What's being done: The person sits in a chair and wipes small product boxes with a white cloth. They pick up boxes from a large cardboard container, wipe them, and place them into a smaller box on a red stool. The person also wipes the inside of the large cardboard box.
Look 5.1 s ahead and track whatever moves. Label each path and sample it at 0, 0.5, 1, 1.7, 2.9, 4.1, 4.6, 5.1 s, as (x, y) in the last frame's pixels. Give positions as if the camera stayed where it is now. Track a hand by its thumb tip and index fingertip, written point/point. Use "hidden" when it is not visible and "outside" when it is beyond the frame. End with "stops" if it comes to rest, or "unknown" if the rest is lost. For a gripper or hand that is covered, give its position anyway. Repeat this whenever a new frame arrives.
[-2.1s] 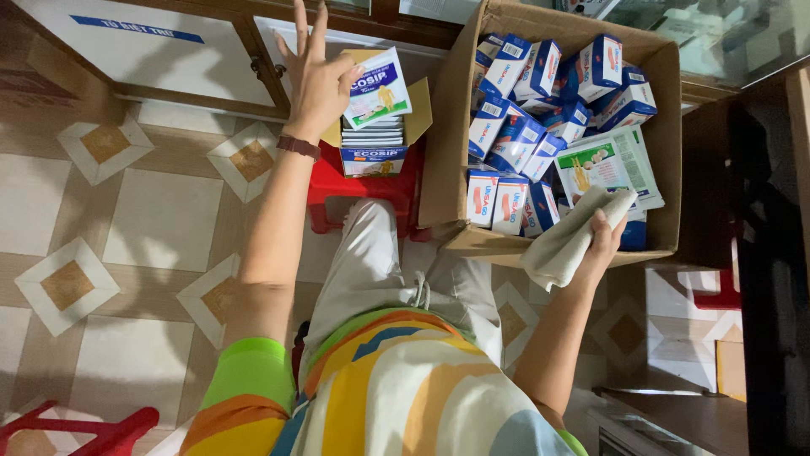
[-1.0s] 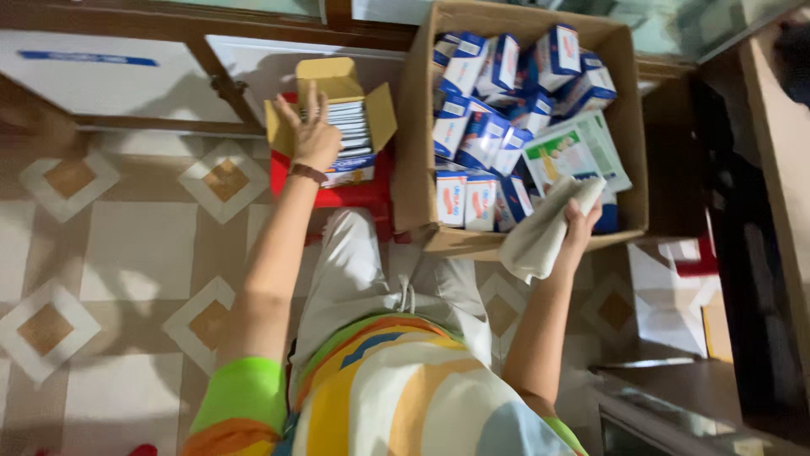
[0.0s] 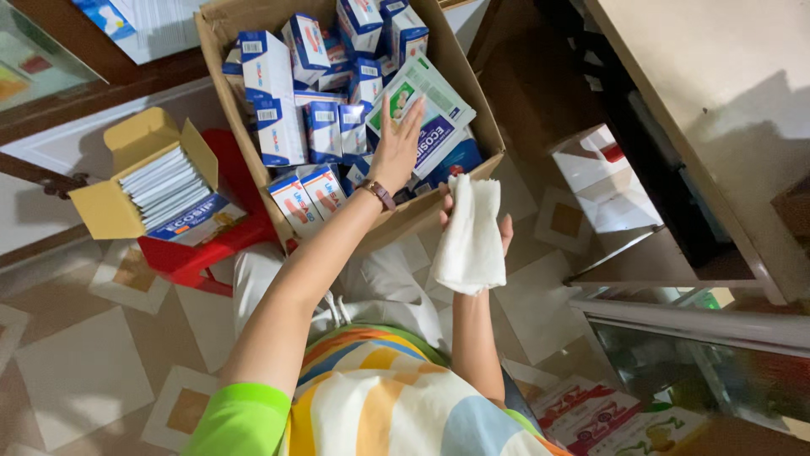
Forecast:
white cloth: (471, 236) (463, 231) (448, 249) (419, 282) (446, 187) (361, 248) (349, 189) (394, 220)
ECOSIP sachet: (419, 124) (418, 134) (405, 172) (400, 228) (407, 220) (358, 199) (331, 243) (347, 225)
left hand: (407, 145)/(416, 116) (402, 123)/(392, 133) (403, 205)/(389, 202) (401, 266)/(396, 189) (426, 256)/(407, 199) (327, 245)/(369, 191) (294, 233)/(352, 197) (312, 196)/(346, 188)
right hand: (511, 220)/(469, 183) (493, 211)/(468, 180) (401, 205)/(424, 174) (421, 292)/(395, 218) (458, 220)/(429, 185) (341, 284)/(356, 217) (330, 225)/(340, 169) (374, 215)/(396, 168)

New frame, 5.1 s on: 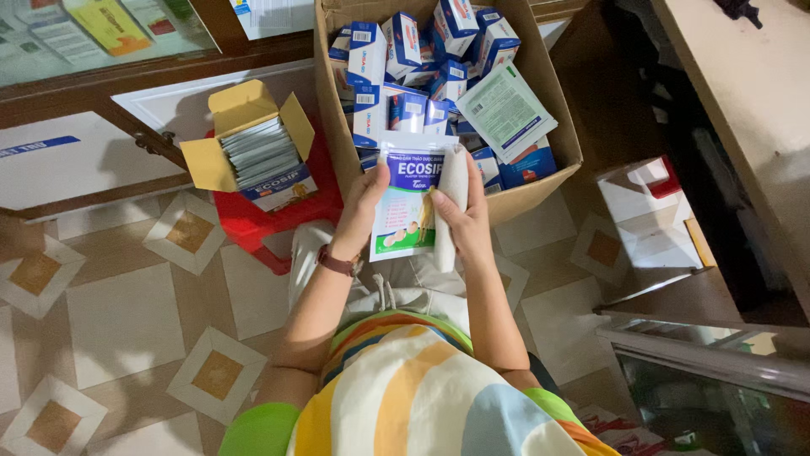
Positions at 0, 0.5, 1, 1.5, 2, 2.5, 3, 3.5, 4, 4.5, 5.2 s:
white cloth: (451, 203) (441, 214) (482, 199) (474, 199) (475, 200) (481, 204) (536, 214) (533, 214) (532, 216) (498, 150) (383, 210)
ECOSIP sachet: (410, 198) (400, 219) (269, 119) (258, 133) (285, 147) hidden hidden hidden hidden hidden hidden
ECOSIP sachet: (506, 111) (506, 111) (506, 111) (506, 111) (506, 111) (506, 111) (506, 111) (500, 94) (500, 93) (491, 133) (430, 178)
left hand: (384, 165)/(412, 165) (406, 191)/(402, 176) (240, 105)/(223, 110) (240, 119)/(241, 125) (264, 139)/(272, 145) (278, 156)/(280, 165) (438, 125)/(444, 115) (471, 117)/(512, 105) (499, 101)/(508, 92) (470, 165)/(468, 136) (394, 179)/(445, 165)
right hand: (434, 194)/(460, 153) (426, 214)/(441, 171) (488, 174)/(494, 151) (480, 173)/(481, 152) (482, 176)/(482, 153) (491, 182)/(484, 161) (567, 206)/(536, 169) (568, 204)/(536, 174) (567, 206)/(534, 180) (484, 175)/(518, 146) (364, 251)/(365, 210)

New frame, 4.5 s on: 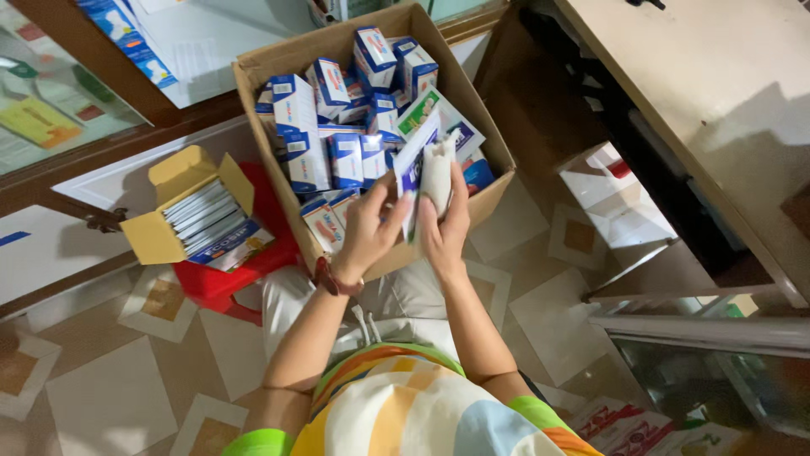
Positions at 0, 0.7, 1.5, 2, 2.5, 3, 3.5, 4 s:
white cloth: (437, 175) (331, 255) (406, 306) (437, 276) (453, 232) (369, 268) (379, 209) hidden
ECOSIP sachet: (413, 167) (373, 214) (412, 232) (397, 231) (387, 243) (358, 230) (361, 258) (421, 269)
left hand: (406, 197)/(400, 169) (341, 220)/(390, 198) (433, 272)/(425, 215) (426, 247)/(406, 203) (369, 243)/(374, 219) (306, 245)/(370, 224) (336, 266)/(366, 222) (419, 264)/(398, 194)
right hand: (429, 200)/(455, 167) (319, 298)/(312, 259) (434, 247)/(414, 209) (451, 232)/(428, 212) (456, 225)/(456, 205) (343, 313)/(338, 280) (364, 237)/(373, 196) (432, 210)/(405, 190)

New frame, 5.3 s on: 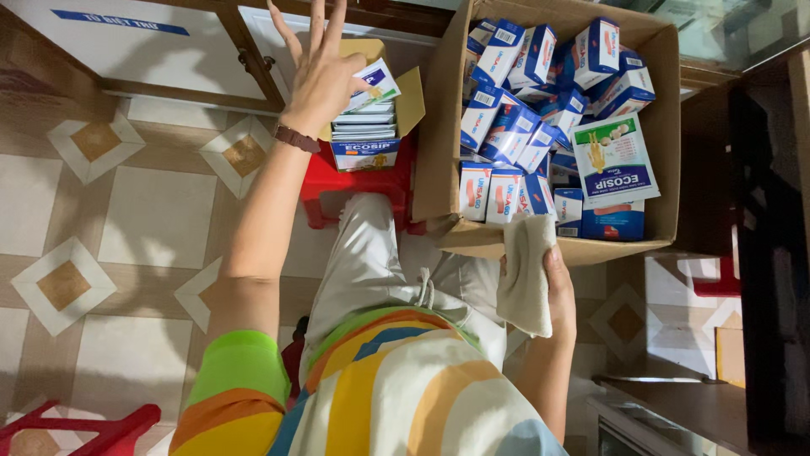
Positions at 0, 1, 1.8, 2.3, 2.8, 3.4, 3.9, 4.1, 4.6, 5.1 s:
white cloth: (526, 274) (531, 274) (586, 280) (588, 276) (602, 234) (492, 270) (486, 193) (523, 186) (490, 291) (514, 306)
ECOSIP sachet: (614, 160) (614, 160) (622, 144) (608, 123) (624, 175) (559, 223) (492, 236) (471, 223) (557, 219) (505, 228)
left hand: (366, 87)/(354, 79) (364, 107)/(365, 82) (599, 188)/(619, 156) (606, 158)/(601, 143) (574, 172)/(565, 172) (522, 249)/(570, 211) (450, 207)/(485, 167) (457, 190)/(492, 173) (523, 241)/(550, 180) (470, 180)/(506, 185)
right hand: (557, 253)/(529, 229) (560, 251)/(530, 232) (635, 276)/(611, 249) (635, 271)/(611, 248) (576, 243)/(623, 227) (501, 258)/(531, 214) (447, 211)/(472, 164) (486, 204)/(525, 163) (501, 264)/(504, 232) (528, 256)/(506, 236)

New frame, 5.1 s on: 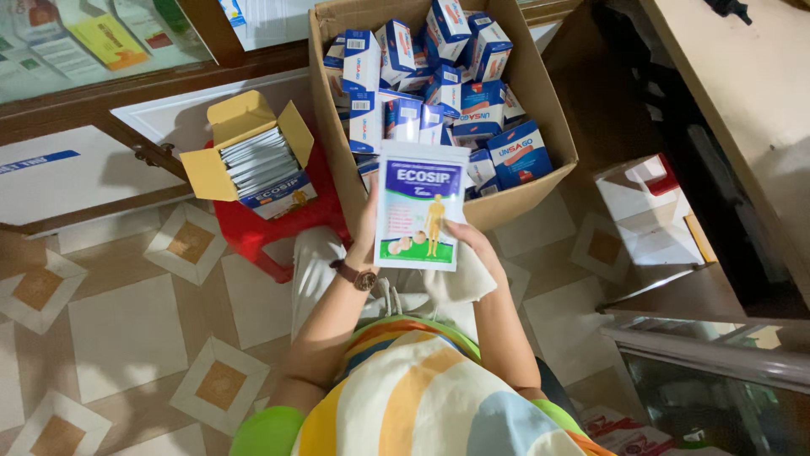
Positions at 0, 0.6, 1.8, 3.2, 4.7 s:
white cloth: (463, 274) (411, 212) (446, 157) (390, 106) (397, 123)
blue and white ECOSIP box with yellow inner flaps: (263, 167) (263, 167) (263, 167) (263, 167) (285, 159)
ECOSIP sachet: (420, 206) (390, 218) (310, 206) (277, 132) hidden
left hand: (371, 175)/(409, 167) (346, 207)/(391, 182) (288, 198)/(290, 188) (247, 123)/(228, 90) (279, 184)/(276, 178)
right hand: (455, 223)/(434, 212) (396, 237)/(403, 194) (459, 142)/(463, 119) (410, 107)/(409, 92) (334, 190)/(338, 146)

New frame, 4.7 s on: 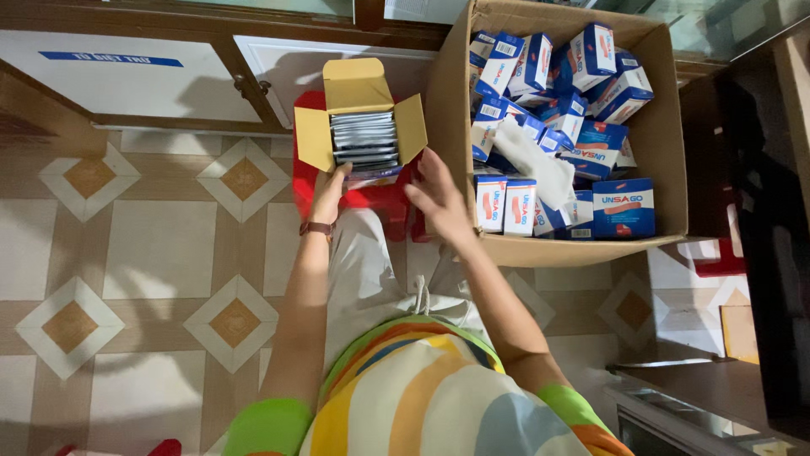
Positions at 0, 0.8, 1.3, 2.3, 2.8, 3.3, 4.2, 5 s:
blue and white ECOSIP box with yellow inner flaps: (364, 143) (344, 184) (370, 244) (378, 244) (377, 241) (375, 239) (374, 236) (390, 243)
left hand: (349, 165)/(346, 158) (321, 217)/(324, 215) (283, 220)/(321, 195) (356, 218)/(346, 198) (367, 263)/(357, 216) (363, 260)/(365, 233) (345, 251)/(354, 241) (376, 275)/(365, 232)
right hand: (410, 190)/(427, 149) (379, 187)/(384, 193) (412, 229)/(417, 228) (398, 246)/(411, 213) (409, 238)/(416, 197) (411, 239)/(411, 211) (418, 230)/(427, 236) (420, 235)/(423, 208)

